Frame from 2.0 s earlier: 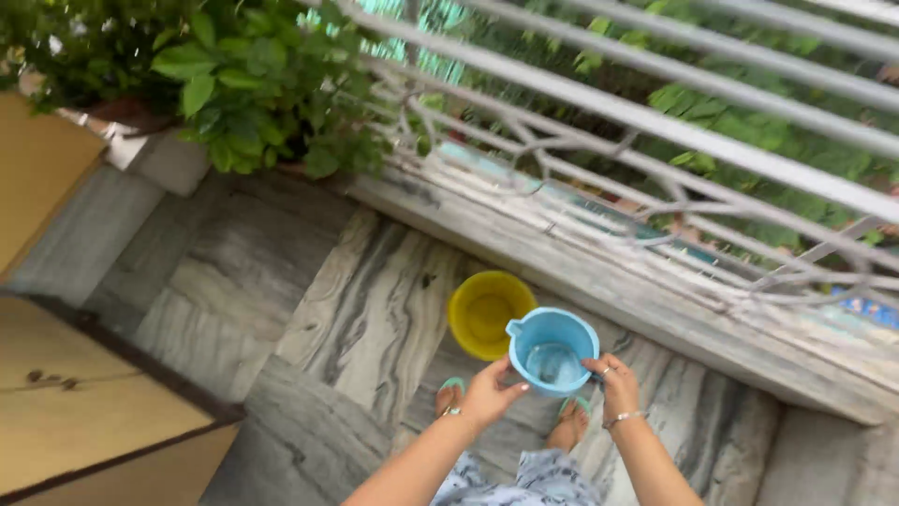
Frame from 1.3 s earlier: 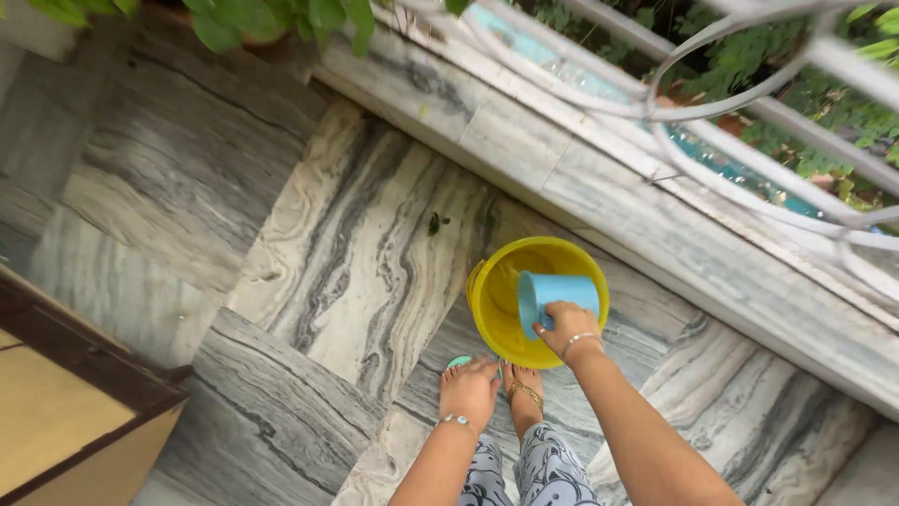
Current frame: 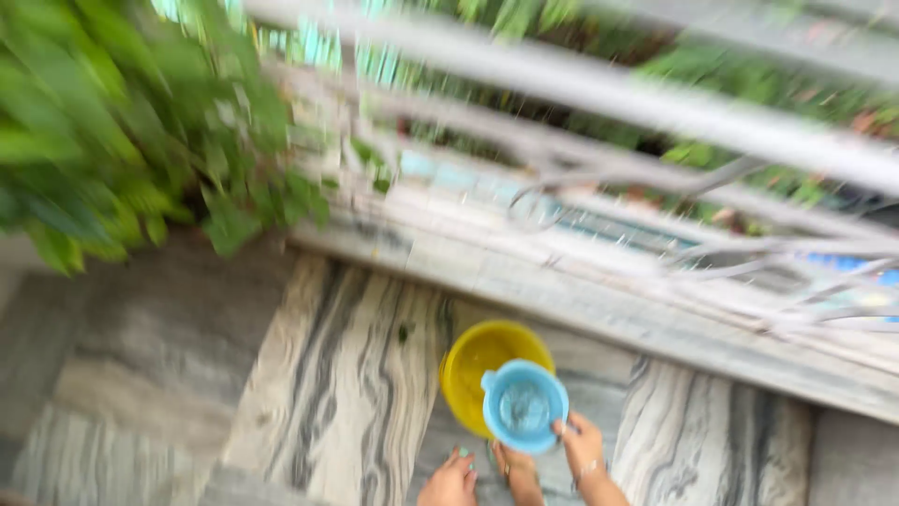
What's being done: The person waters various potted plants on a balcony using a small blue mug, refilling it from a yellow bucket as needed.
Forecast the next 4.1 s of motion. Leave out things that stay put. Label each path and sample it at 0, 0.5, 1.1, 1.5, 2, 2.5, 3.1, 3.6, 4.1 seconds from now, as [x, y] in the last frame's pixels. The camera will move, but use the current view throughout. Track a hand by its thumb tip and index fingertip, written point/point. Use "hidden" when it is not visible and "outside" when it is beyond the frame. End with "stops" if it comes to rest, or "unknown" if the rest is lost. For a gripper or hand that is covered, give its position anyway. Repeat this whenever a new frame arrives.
small blue plastic mug: [525, 406] [723, 442] outside hidden hidden hidden hidden hidden hidden
left hand: [475, 469]/[472, 449] [704, 394]/[700, 378] outside unknown
right hand: [551, 418]/[551, 408] [792, 476]/[788, 460] outside unknown

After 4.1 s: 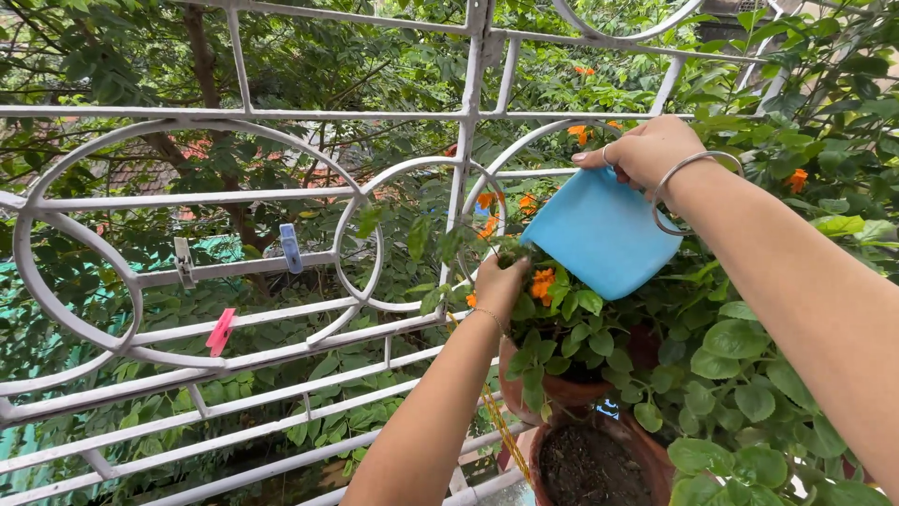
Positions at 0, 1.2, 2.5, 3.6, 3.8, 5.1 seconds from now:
small blue plastic mug: [603, 231] [590, 156] [809, 103] [733, 140] [751, 149] [866, 136]
left hand: [525, 260]/[518, 258] [478, 278]/[474, 296] [615, 187]/[605, 174] [625, 193]/[625, 189] [642, 186]/[633, 184] [695, 216]/[688, 208]
right hand: [579, 162]/[623, 176] [641, 61]/[652, 81] [818, 17]/[848, 33] [706, 84]/[744, 88] [724, 90]/[762, 91] [880, 51]/outside

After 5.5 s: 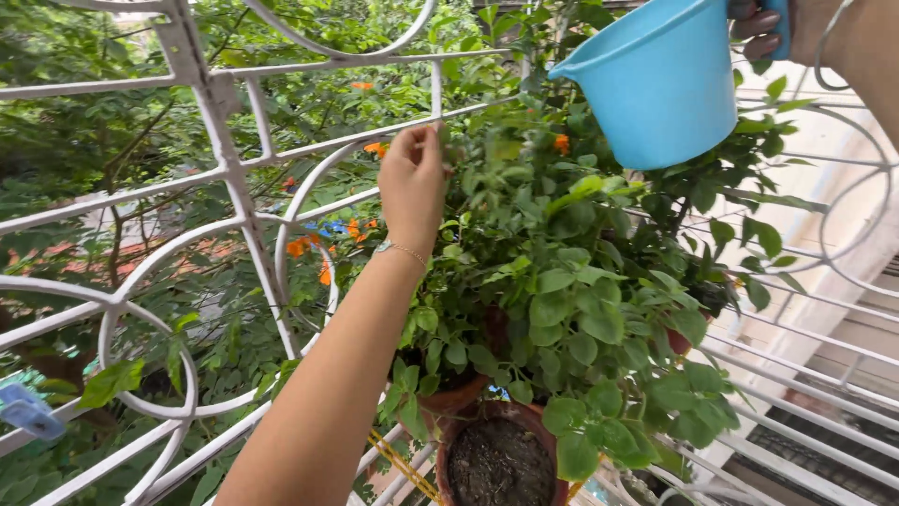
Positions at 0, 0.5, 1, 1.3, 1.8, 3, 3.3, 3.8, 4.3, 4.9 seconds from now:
small blue plastic mug: [657, 82] [814, 153] [768, 143] [701, 138] [664, 125] [662, 128] [669, 126] [669, 125] [677, 127] [692, 128]
left hand: [436, 130]/[448, 132] [719, 155]/[737, 134] [613, 186]/[609, 173] [541, 184]/[531, 188] [597, 209]/[546, 181] [580, 224]/[553, 212] [587, 226]/[568, 201] [582, 211]/[550, 188] [572, 206]/[562, 183] [531, 206]/[520, 186]
right hand: outside/[761, 3] outside [795, 77]/[801, 83] [702, 101]/[721, 82] [648, 96]/[679, 83] [645, 107]/[670, 96] [650, 111]/[676, 92] [649, 114]/[662, 79] [665, 118]/[676, 75] [701, 113]/[701, 83]

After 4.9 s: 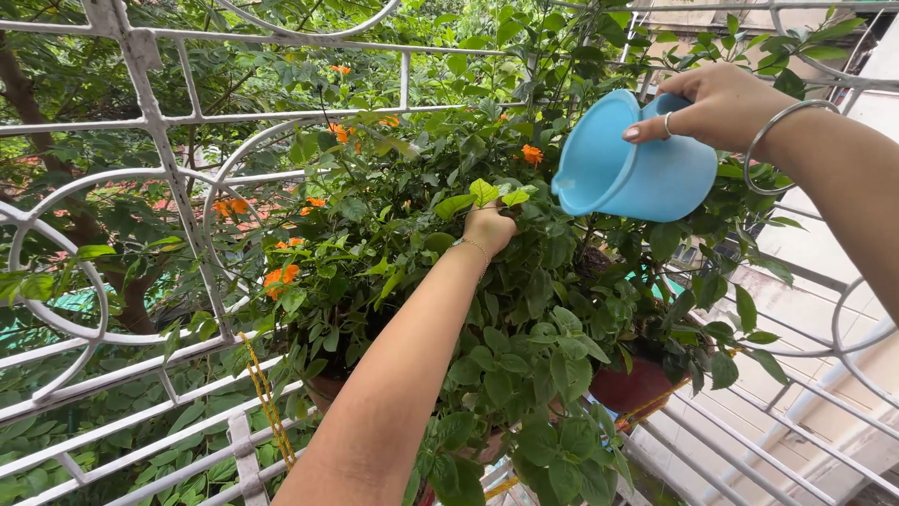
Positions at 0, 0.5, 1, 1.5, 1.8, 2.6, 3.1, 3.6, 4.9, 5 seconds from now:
small blue plastic mug: [635, 160] [638, 166] [616, 134] [591, 129] [580, 127] [587, 231] [554, 353] outside outside outside
left hand: [509, 220]/[506, 200] [510, 219]/[506, 203] [522, 224]/[518, 205] [531, 232]/[530, 212] [541, 243]/[521, 201] [507, 306]/[518, 286] [339, 389]/[344, 370] outside outside outside
right hand: [633, 145]/[657, 118] [624, 158]/[649, 116] [604, 132]/[631, 95] [565, 138]/[590, 94] [567, 161]/[598, 130] [597, 249]/[633, 254] [614, 412]/[639, 429] outside outside outside

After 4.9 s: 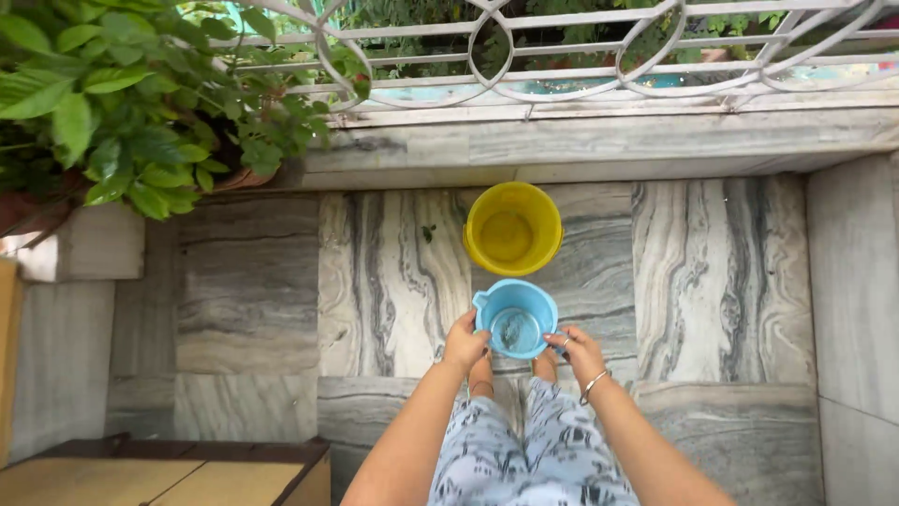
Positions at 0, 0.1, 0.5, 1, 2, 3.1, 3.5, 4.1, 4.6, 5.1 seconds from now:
small blue plastic mug: [515, 319] [510, 313] [527, 253] [518, 235] [563, 251] outside outside hidden hidden hidden
left hand: [490, 330]/[487, 308] [490, 327]/[483, 303] [493, 301]/[490, 286] [499, 294]/[502, 276] [516, 306]/[519, 299] outside unknown
right hand: [550, 336]/[551, 335] [544, 327]/[544, 326] [530, 272]/[542, 271] [516, 259]/[516, 256] [595, 270]/[594, 263] outside outside unknown

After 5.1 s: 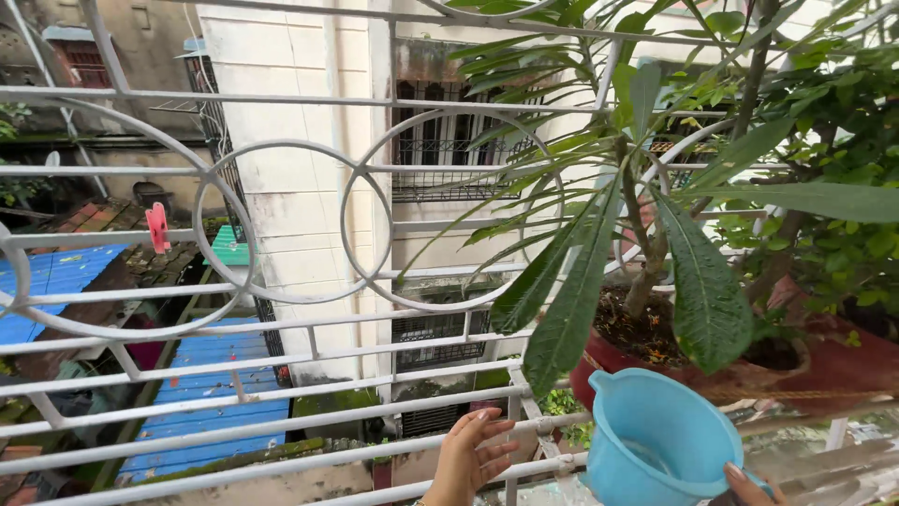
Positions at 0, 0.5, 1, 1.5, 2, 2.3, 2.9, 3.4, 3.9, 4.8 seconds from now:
small blue plastic mug: [660, 444] [706, 458] [763, 196] [619, 86] [634, 102] [652, 136] [648, 134] [650, 136] [647, 144] [596, 137]
left hand: [483, 412]/[497, 412] [405, 324]/[419, 325] [447, 175]/[464, 188] [513, 186]/[519, 182] [544, 209]/[557, 188] [560, 202]/[589, 169] [569, 195]/[582, 190] [553, 197]/[564, 197] [547, 200]/[550, 197] [545, 211]/[553, 197]
right hand: [732, 439]/[736, 452] [846, 455]/outside outside outside/[682, 1] outside/[687, 22] [681, 30]/[705, 51] [674, 34]/[688, 55] [667, 38]/[709, 45] [664, 50]/[693, 59] [604, 41]/[608, 67]

